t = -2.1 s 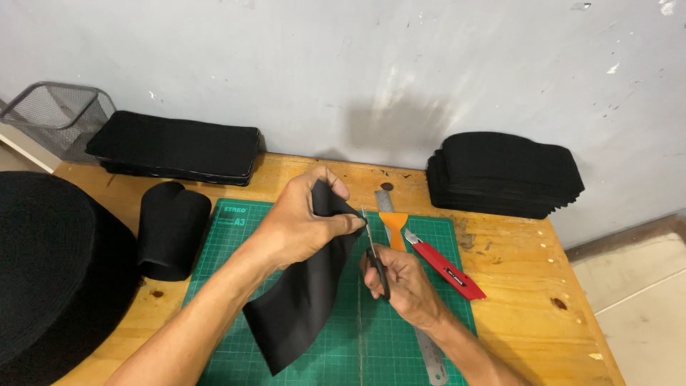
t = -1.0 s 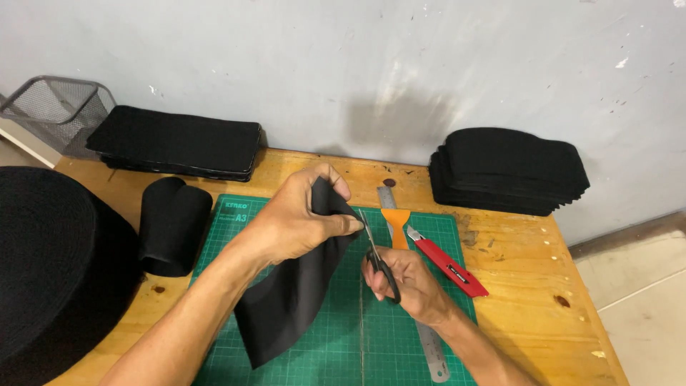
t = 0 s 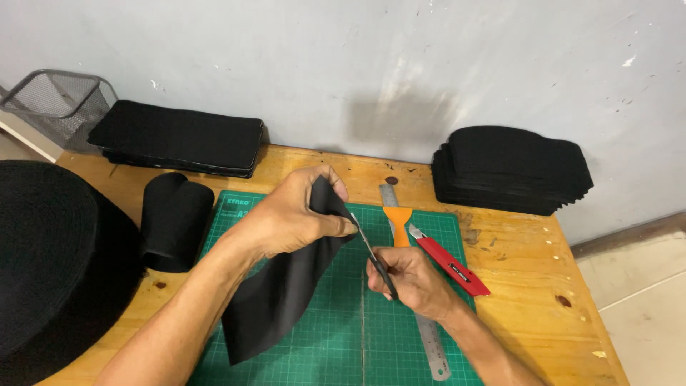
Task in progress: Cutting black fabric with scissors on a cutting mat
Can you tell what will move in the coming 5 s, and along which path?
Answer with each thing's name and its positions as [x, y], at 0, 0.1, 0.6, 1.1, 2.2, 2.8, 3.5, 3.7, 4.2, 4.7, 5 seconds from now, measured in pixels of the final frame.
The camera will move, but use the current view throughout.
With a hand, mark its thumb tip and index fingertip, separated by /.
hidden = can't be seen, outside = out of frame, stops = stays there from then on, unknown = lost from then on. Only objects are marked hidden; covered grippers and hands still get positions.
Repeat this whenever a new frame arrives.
black fabric strip: [289, 279] [289, 278] [332, 272] [341, 280] [332, 277] [349, 278] [355, 282] stops
black-handled scissors: [374, 258] [377, 252] [404, 233] [393, 243] [386, 244] [396, 236] [393, 236] [390, 243] stops
left hand: [350, 228]/[343, 202] [349, 221]/[338, 195] [370, 201]/[349, 185] [380, 209]/[360, 193] [371, 208]/[351, 192] [374, 200]/[345, 194] [375, 201]/[342, 198] stops
right hand: [369, 279]/[375, 291] [372, 273]/[375, 283] [400, 249]/[390, 266] [388, 262]/[392, 273] [377, 260]/[383, 276] [388, 255]/[390, 269] [380, 248]/[389, 267] [377, 251]/[378, 269] [375, 253]/[367, 260] [375, 254]/[371, 264] [376, 247]/[375, 269]

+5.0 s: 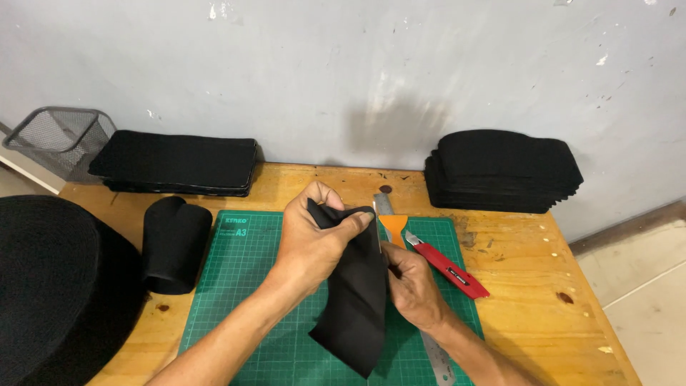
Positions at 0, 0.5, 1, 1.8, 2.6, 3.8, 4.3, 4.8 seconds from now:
black-handled scissors: [382, 249] [382, 250] [403, 228] [378, 251] [379, 249] [379, 251] [392, 238] [420, 215]
left hand: [367, 214]/[337, 214] [366, 216]/[337, 216] [362, 210]/[334, 206] [364, 212]/[333, 210] [367, 214]/[334, 212] [366, 217]/[337, 212] [356, 213]/[336, 202] [382, 249]/[364, 218]
right hand: [371, 256]/[372, 278] [373, 259]/[379, 279] [391, 242]/[387, 255] [374, 262]/[386, 277] [369, 261]/[378, 277] [370, 260]/[379, 281] [374, 257]/[385, 272] [400, 231]/[416, 213]

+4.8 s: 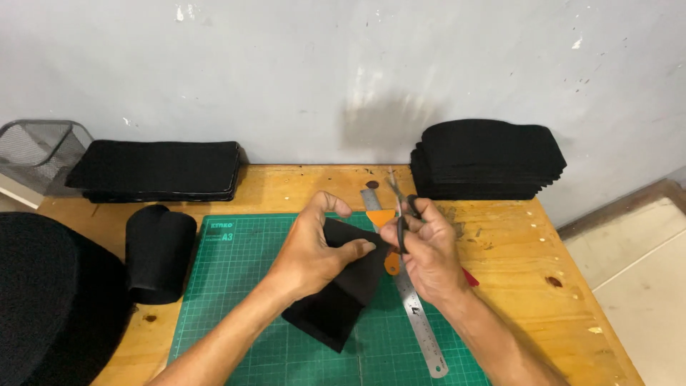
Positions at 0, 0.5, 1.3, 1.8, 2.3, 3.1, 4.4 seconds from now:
black fabric strip: [345, 287] [335, 293] [316, 295] [307, 258] [319, 275] [234, 278] [365, 220]
black-handled scissors: [404, 209] [410, 204] [378, 225] [423, 198] [402, 206] [404, 205] [437, 201]
left hand: [366, 246]/[348, 215] [359, 246]/[344, 215] [352, 249]/[340, 217] [323, 203]/[312, 192] [354, 224]/[347, 222] [300, 212]/[303, 227] [422, 277]/[402, 275]
right hand: [385, 226]/[400, 207] [390, 220]/[407, 205] [364, 245]/[380, 225] [408, 205]/[412, 208] [383, 228]/[394, 213] [389, 223]/[397, 215] [408, 210]/[431, 205]

